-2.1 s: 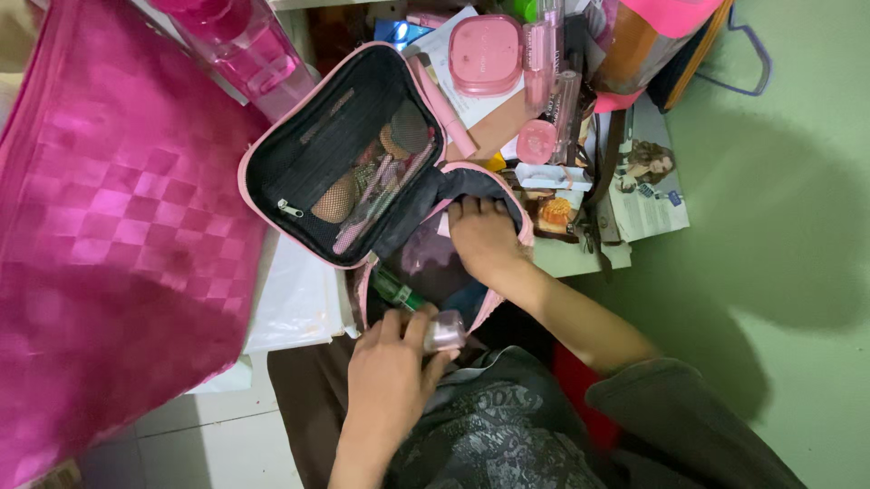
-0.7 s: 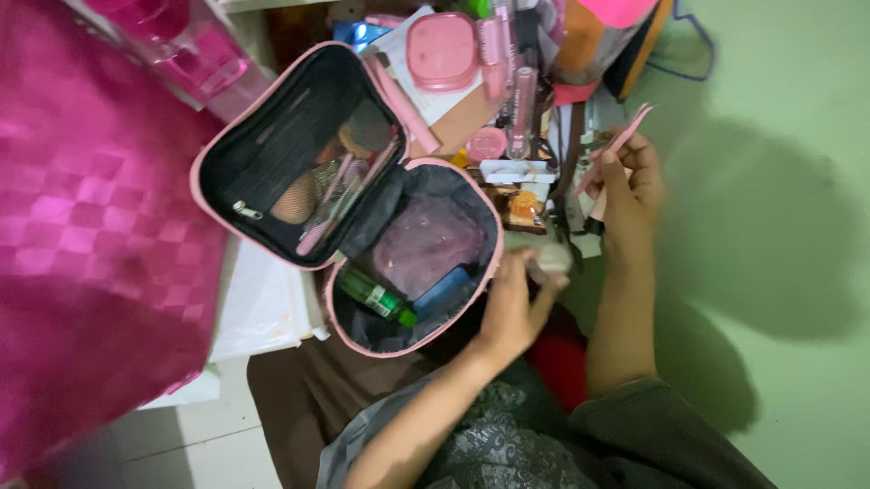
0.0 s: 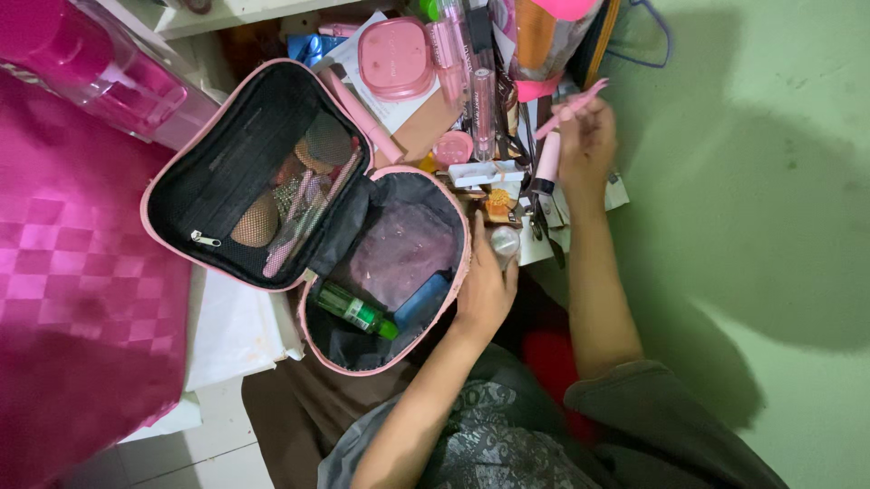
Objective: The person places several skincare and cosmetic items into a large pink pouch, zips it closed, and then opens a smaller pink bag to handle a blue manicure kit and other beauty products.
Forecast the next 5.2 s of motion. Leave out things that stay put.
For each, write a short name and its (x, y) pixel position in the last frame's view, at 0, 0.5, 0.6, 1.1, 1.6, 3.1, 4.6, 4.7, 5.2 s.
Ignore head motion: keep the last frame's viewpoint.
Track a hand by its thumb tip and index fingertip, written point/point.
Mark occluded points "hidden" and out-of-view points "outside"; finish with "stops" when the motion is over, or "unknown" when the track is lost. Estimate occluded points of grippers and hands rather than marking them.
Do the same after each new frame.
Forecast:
pink tweezers: (571, 109) (580, 122) (576, 135) (547, 167) stops
blue manicure kit case: (421, 302) (421, 302) (421, 302) (410, 319) (408, 287) (398, 278) (382, 257) stops
left hand: (514, 258)/(475, 213) (531, 358)/(519, 309) (501, 365)/(490, 321) (415, 382)/(413, 351) (411, 382)/(414, 350) (391, 314)/(353, 259) (392, 288)/(366, 249) (394, 289)/(367, 248) (390, 291)/(358, 250)
right hand: (564, 112)/(572, 101) (570, 148)/(582, 131) (569, 149)/(588, 130) (416, 304)/(392, 294) (431, 305)/(413, 271) (417, 267)/(394, 258) (413, 256)/(394, 233) (417, 256)/(395, 232) (424, 251)/(384, 230)

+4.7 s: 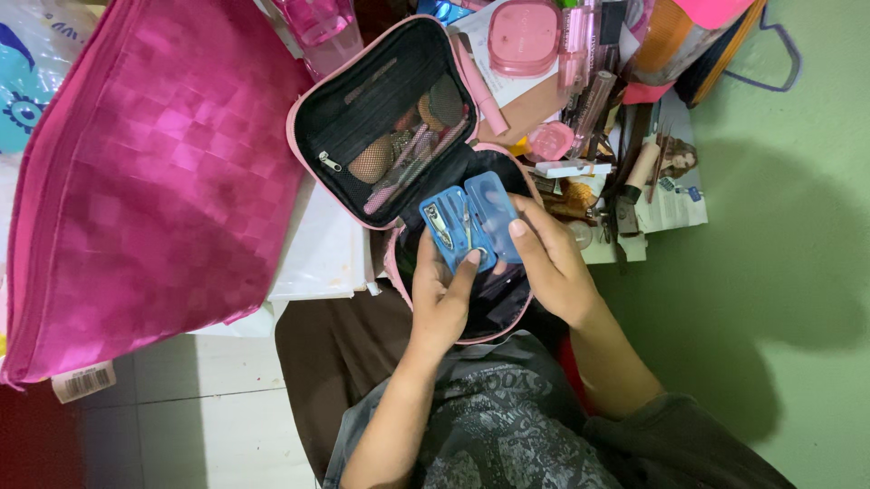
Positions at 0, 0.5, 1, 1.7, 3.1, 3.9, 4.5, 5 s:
small metal nail scissors: (472, 236) (461, 230) (461, 232) (455, 229) (451, 226) (447, 223) (449, 242) (449, 242)
left hand: (477, 254)/(458, 212) (472, 256)/(449, 212) (469, 254)/(449, 210) (473, 251)/(464, 214) (466, 252)/(469, 228) (458, 246)/(462, 223) (452, 254)/(457, 226) (446, 255)/(455, 226)
right hand: (513, 225)/(492, 201) (522, 221)/(495, 192) (490, 245)/(467, 217) (479, 249)/(474, 211) (463, 237)/(474, 194) (457, 230)/(470, 189) (481, 235)/(479, 195) (479, 238)/(480, 198)

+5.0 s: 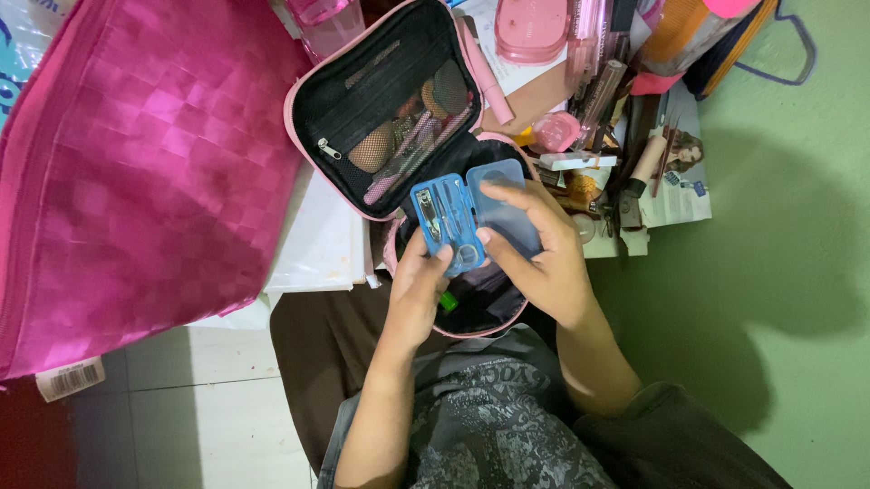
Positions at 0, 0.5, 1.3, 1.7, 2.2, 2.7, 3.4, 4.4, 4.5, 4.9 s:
blue manicure kit case: (470, 217) (469, 215) (471, 217) (471, 215) (469, 216) (474, 214) (471, 217) (488, 238) (492, 242) (487, 272)
small metal nail scissors: (453, 235) (449, 233) (450, 234) (447, 233) (447, 232) (454, 231) (451, 233) (465, 243) (469, 243) (467, 270)
left hand: (448, 248)/(458, 218) (458, 254)/(457, 215) (465, 263)/(463, 221) (450, 254)/(463, 220) (447, 250)/(460, 218) (451, 261)/(461, 223) (445, 261)/(460, 225) (462, 250)/(478, 236) (465, 253)/(480, 243) (461, 277)/(474, 271)
right hand: (484, 232)/(486, 190) (481, 234)/(485, 189) (481, 234)/(487, 182) (480, 237)/(487, 183) (477, 239)/(485, 182) (471, 250)/(488, 180) (472, 250)/(483, 182) (486, 226)/(515, 134) (488, 229)/(486, 177) (483, 254)/(476, 228)

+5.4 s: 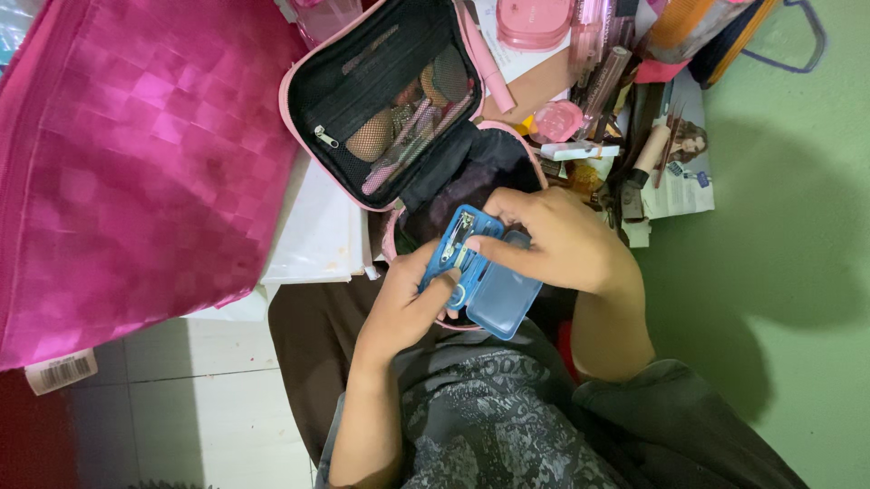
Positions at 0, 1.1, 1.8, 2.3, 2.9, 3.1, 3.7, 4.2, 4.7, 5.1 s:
blue manicure kit case: (481, 269) (453, 223) (427, 224) (420, 224) (402, 221) (408, 222) (421, 232) (427, 232) (421, 240) (446, 240)
small metal nail scissors: (461, 269) (444, 248) (424, 260) (441, 257) (457, 281) (451, 274) (428, 264) (431, 262) hidden hidden
left hand: (454, 273)/(468, 263) (416, 225)/(437, 201) (382, 250)/(393, 211) (377, 254)/(383, 213) (353, 253)/(367, 211) (359, 257)/(375, 216) (385, 256)/(388, 220) (390, 251)/(399, 214) (421, 241)/(416, 200) (450, 244)/(446, 206)
right hand: (477, 246)/(497, 229) (477, 284)/(478, 249) (460, 291)/(461, 275) (473, 270)/(469, 242) (487, 290)/(480, 272) (481, 286)/(475, 270) (459, 273)/(477, 252) (481, 267)/(500, 209) (450, 294)/(441, 268) (471, 258)/(470, 237)

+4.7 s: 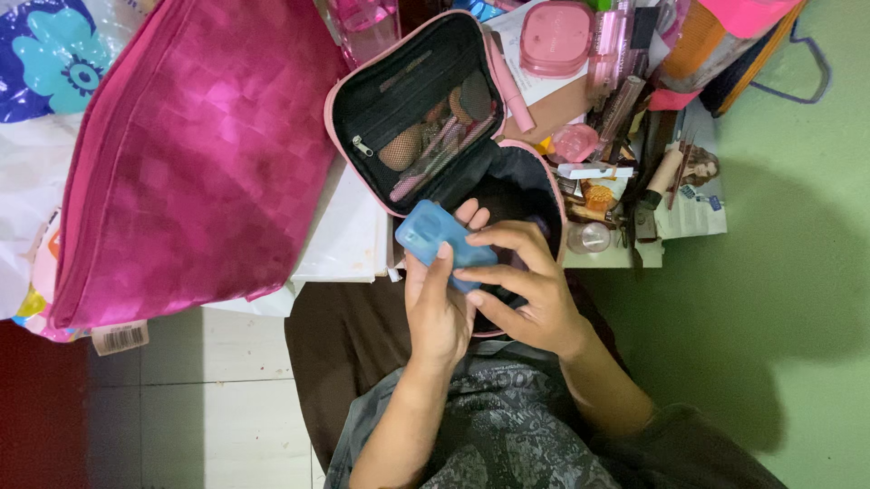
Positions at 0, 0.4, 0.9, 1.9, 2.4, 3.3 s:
blue manicure kit case: (443, 244) (464, 248) (486, 247) stops
left hand: (444, 246)/(439, 209) (469, 251)/(466, 216) (473, 255)/(471, 207) (488, 262)/(459, 213) (494, 263)/(466, 227) (481, 261)/(465, 218)
right hand: (470, 297)/(463, 271) (488, 266)/(486, 247) (515, 252)/(486, 255) (504, 280)/(501, 234) (505, 270)/(511, 241) (508, 286)/(506, 247)

